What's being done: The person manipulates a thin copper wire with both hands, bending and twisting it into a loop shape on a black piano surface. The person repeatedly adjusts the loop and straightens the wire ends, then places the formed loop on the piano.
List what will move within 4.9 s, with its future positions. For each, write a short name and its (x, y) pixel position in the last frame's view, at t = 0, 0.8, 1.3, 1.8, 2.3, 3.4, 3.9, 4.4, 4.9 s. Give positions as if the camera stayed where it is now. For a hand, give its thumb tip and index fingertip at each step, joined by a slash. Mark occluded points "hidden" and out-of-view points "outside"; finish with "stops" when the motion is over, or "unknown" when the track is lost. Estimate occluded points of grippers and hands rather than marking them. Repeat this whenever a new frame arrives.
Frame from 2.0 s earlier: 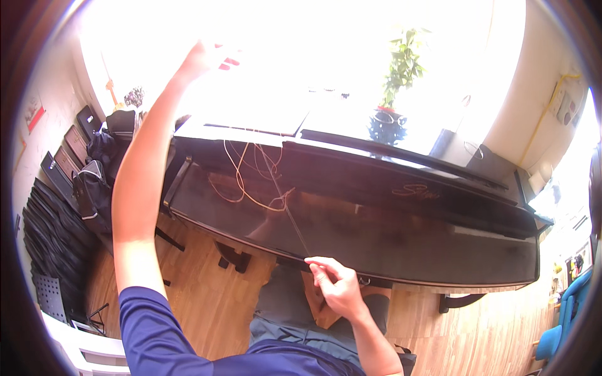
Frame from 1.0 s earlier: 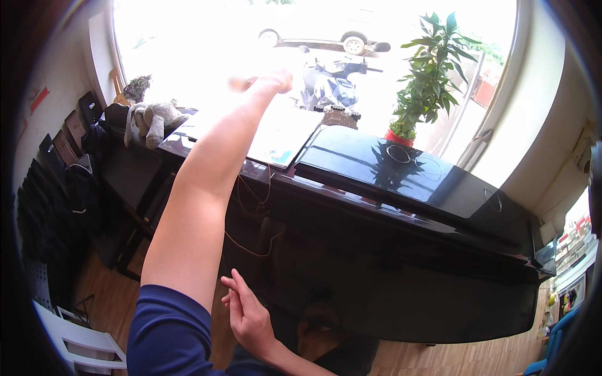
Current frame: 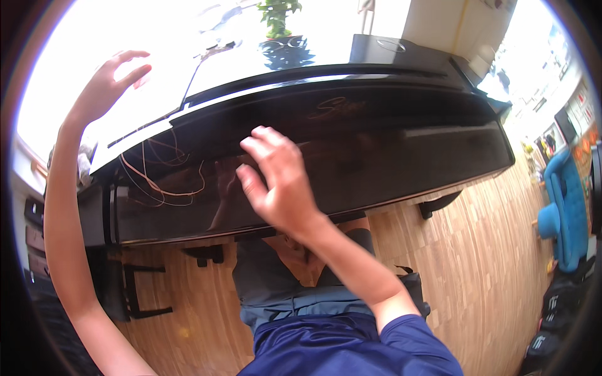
coiled silver wire string: (295, 43) (295, 43) (295, 43) (295, 43) hidden (316, 147) (314, 155) (306, 156) (308, 153)
left hand: (147, 70)/(141, 57) (133, 70)/(132, 66) (313, 42)/(308, 40) (391, 54)/(385, 44) (306, 50)/(304, 47) (297, 129)/(313, 136) (307, 151)/(314, 151) (309, 136)/(314, 154) (309, 141)/(311, 133)
right hand: (248, 172)/(250, 142) (317, 144)/(321, 136) (316, 144)/(319, 139) (319, 143)/(322, 139) (321, 138)/(323, 136) (335, 134)/(328, 136) (333, 139)/(328, 140) (327, 144)/(323, 145) (327, 144)/(323, 146)

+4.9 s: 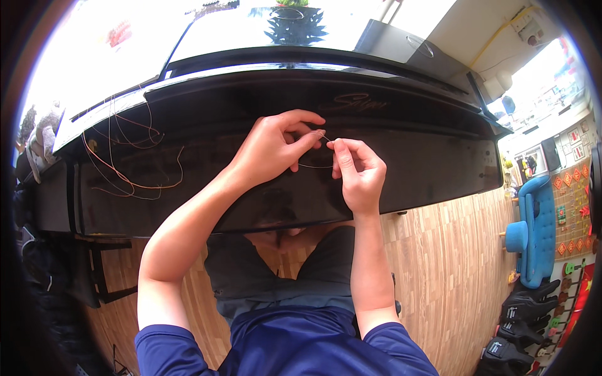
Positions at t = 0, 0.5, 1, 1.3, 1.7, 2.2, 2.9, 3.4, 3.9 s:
coiled silver wire string: (315, 150) (321, 151) (320, 153) (317, 153) (311, 152) (314, 147) (305, 138) (325, 145) (317, 145)
left hand: (318, 137)/(320, 126) (323, 131)/(325, 135) (323, 158)/(313, 149) (314, 145)/(311, 134) (320, 133)/(313, 111) (320, 129)/(321, 118) (314, 115)/(312, 131) (319, 147)/(322, 143) (317, 128)/(317, 137)
right hand: (338, 143)/(331, 144) (349, 138)/(339, 139) (349, 139)/(338, 137) (338, 144)/(336, 132) (331, 143)/(333, 132) (334, 146)/(330, 141) (335, 150)/(332, 140) (345, 143)/(346, 130) (350, 139)/(362, 121)

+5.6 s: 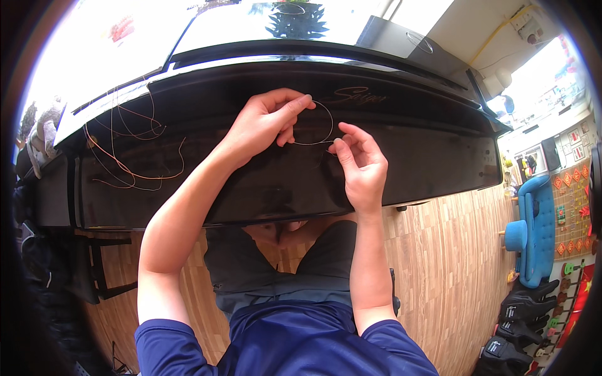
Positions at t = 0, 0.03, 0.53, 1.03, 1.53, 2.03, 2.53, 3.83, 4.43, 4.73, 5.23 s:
coiled silver wire string: (311, 122) (311, 122) (312, 130) (342, 130) (344, 134) (333, 145) (327, 156) (332, 138) (332, 133) (338, 127) (328, 103)
left hand: (307, 101)/(311, 109) (307, 101)/(311, 108) (310, 107)/(314, 114) (318, 133)/(331, 122) (317, 139)/(334, 132) (323, 166)/(335, 152) (320, 181)/(336, 159) (320, 129)/(316, 127) (317, 118)/(324, 126) (320, 123)/(320, 129) (304, 96)/(319, 111)
right hand: (337, 143)/(340, 127) (341, 141)/(344, 125) (331, 148)/(336, 126) (363, 137)/(352, 143) (362, 139)/(352, 145) (347, 145)/(338, 145) (345, 143)/(340, 143) (354, 138)/(348, 138) (352, 140)/(344, 138) (355, 138)/(348, 132) (344, 142)/(342, 135)

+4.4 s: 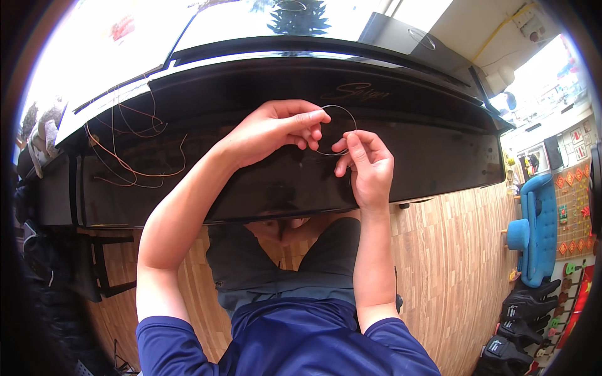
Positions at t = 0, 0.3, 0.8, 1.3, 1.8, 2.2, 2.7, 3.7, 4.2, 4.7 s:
coiled silver wire string: (334, 130) (339, 123) (329, 99) (313, 123) (319, 132) (322, 140) (324, 142) (354, 119) stops
left hand: (319, 114)/(326, 123) (322, 120)/(322, 126) (305, 92)/(321, 108) (321, 121)/(326, 125) (318, 141)/(322, 134) (319, 151)/(331, 144) (329, 151)/(326, 143) (326, 135)/(324, 141) (325, 135)/(323, 140) (320, 135)/(320, 145)
right hand: (354, 137)/(346, 135) (357, 134)/(350, 129) (346, 138)/(343, 131) (344, 138)/(343, 133) (343, 139)/(336, 137) (339, 141)/(340, 134) (338, 142)/(339, 143) (375, 131)/(362, 138) (351, 137)/(350, 127) (355, 135)/(353, 118)

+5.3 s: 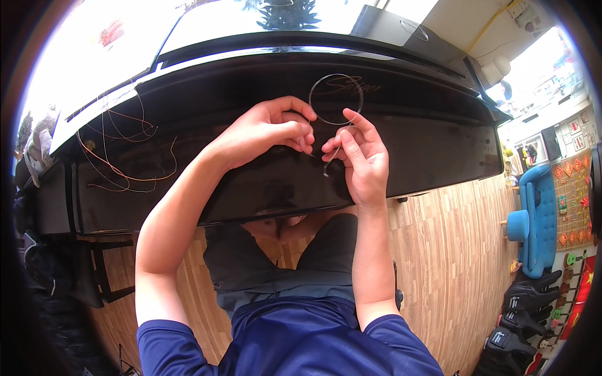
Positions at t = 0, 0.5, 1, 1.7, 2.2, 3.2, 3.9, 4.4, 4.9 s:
coiled silver wire string: (336, 100) (325, 104) (323, 108) (329, 122) (335, 120) (327, 122) (317, 123) (329, 120) (335, 120)
left hand: (307, 125)/(313, 121) (315, 116)/(314, 136) (317, 124)/(311, 142) (311, 117)/(311, 132) (314, 112)/(318, 112) (314, 111)/(322, 109) (304, 104)/(310, 107) (305, 107)/(313, 112) (308, 117)/(318, 111)
right hand: (346, 133)/(344, 112) (329, 138)/(325, 127) (325, 142)/(326, 129) (330, 137)/(326, 125) (337, 134)/(333, 127) (357, 130)/(343, 128) (341, 140)/(342, 137) (349, 135)/(356, 135) (353, 136)/(361, 134)

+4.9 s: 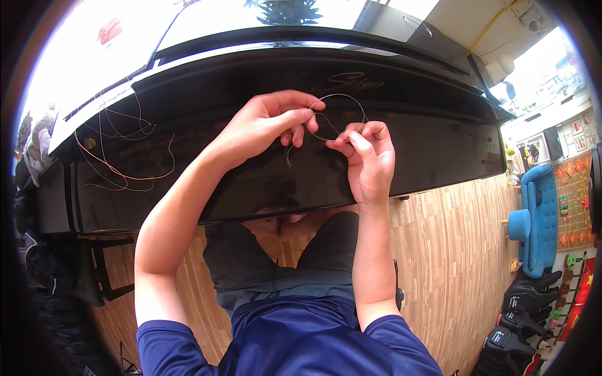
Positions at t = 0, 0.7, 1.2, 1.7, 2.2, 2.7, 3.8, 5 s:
coiled silver wire string: (337, 118) (330, 124) (328, 133) (312, 124) (302, 121) (308, 131) (304, 132) (307, 147)
left hand: (309, 114)/(320, 108) (310, 142)/(327, 146) (320, 138)/(327, 145) (301, 91)/(308, 111) (296, 85)/(307, 104) (312, 104)/(312, 121) (313, 115)/(308, 117) (318, 131)/(322, 129)
right hand: (355, 134)/(364, 132) (350, 130)/(352, 123) (332, 135)/(334, 116) (350, 125)/(334, 125) (339, 138)/(335, 125) (321, 144)/(321, 135) (367, 129)/(353, 131) (333, 146)/(338, 122)

